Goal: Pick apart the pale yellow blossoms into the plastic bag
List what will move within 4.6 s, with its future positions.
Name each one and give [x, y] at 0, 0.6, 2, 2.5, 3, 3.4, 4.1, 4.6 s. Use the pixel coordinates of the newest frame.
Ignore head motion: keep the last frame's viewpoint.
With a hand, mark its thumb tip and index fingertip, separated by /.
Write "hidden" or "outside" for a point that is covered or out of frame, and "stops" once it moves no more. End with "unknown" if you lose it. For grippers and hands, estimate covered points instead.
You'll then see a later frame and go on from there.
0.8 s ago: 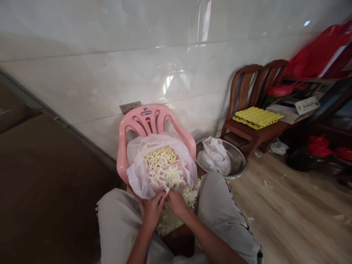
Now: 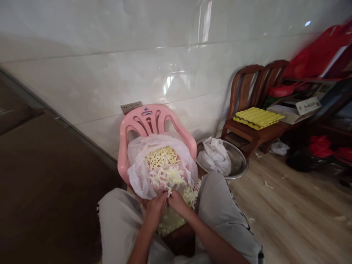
pale yellow blossom: [169, 191] [167, 192] [159, 188] [159, 188] [160, 190] [161, 192] stops
left hand: [166, 198]/[170, 193] [167, 196]/[170, 195] [159, 189]/[161, 190] [159, 190]/[161, 190] [162, 192]/[164, 191] [162, 194]/[164, 195] [164, 194]/[165, 196] [165, 193]/[164, 196]

